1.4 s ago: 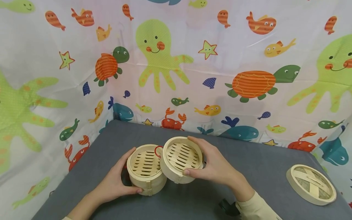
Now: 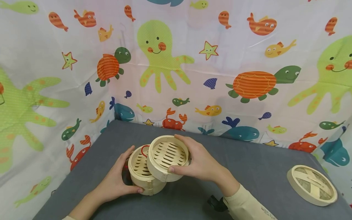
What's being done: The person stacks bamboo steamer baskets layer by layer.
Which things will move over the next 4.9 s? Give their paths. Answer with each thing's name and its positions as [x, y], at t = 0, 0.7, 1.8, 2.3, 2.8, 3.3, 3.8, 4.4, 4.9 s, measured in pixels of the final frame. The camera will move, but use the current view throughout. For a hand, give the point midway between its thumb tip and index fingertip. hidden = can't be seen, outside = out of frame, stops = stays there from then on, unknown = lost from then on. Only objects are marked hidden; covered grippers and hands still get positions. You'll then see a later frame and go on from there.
bamboo steamer basket with red handles: [168, 158] [161, 155] [150, 155] stops
right hand: [173, 150] [164, 148] [154, 147] [152, 146] [150, 146] [151, 147] [152, 147] [155, 146] [163, 146]

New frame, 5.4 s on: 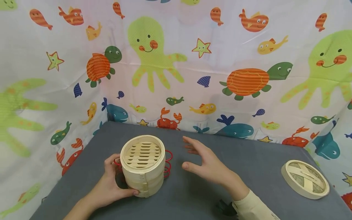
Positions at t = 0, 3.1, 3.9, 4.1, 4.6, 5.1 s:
woven bamboo steamer lid: [305, 178] [303, 178] [306, 175] [306, 174] [300, 170] [293, 167]
right hand: [183, 149] [306, 178] [309, 174] [309, 173] [299, 167] [293, 162]

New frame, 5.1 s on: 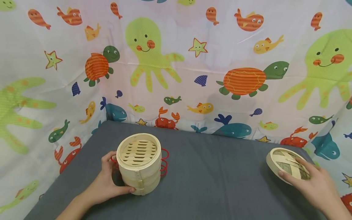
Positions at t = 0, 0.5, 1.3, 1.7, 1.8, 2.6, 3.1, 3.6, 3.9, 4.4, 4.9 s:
woven bamboo steamer lid: [289, 166] [281, 161] [275, 156] [274, 155] [273, 154] [263, 147] [261, 141] [252, 137] [245, 134] [238, 133] [229, 132]
right hand: [290, 162] [282, 156] [275, 152] [274, 149] [273, 149] [263, 144] [261, 139] [253, 135] [246, 133] [239, 132] [229, 132]

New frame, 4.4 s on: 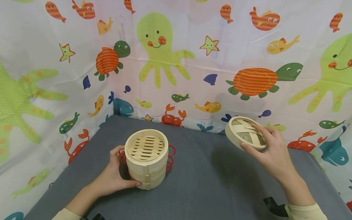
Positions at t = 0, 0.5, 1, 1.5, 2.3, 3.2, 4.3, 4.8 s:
woven bamboo steamer lid: [246, 134] [237, 132] [223, 134] [214, 134] [199, 135] [180, 133] [159, 137] [151, 141]
right hand: [247, 133] [237, 132] [225, 134] [215, 134] [200, 136] [181, 136] [160, 140] [152, 143]

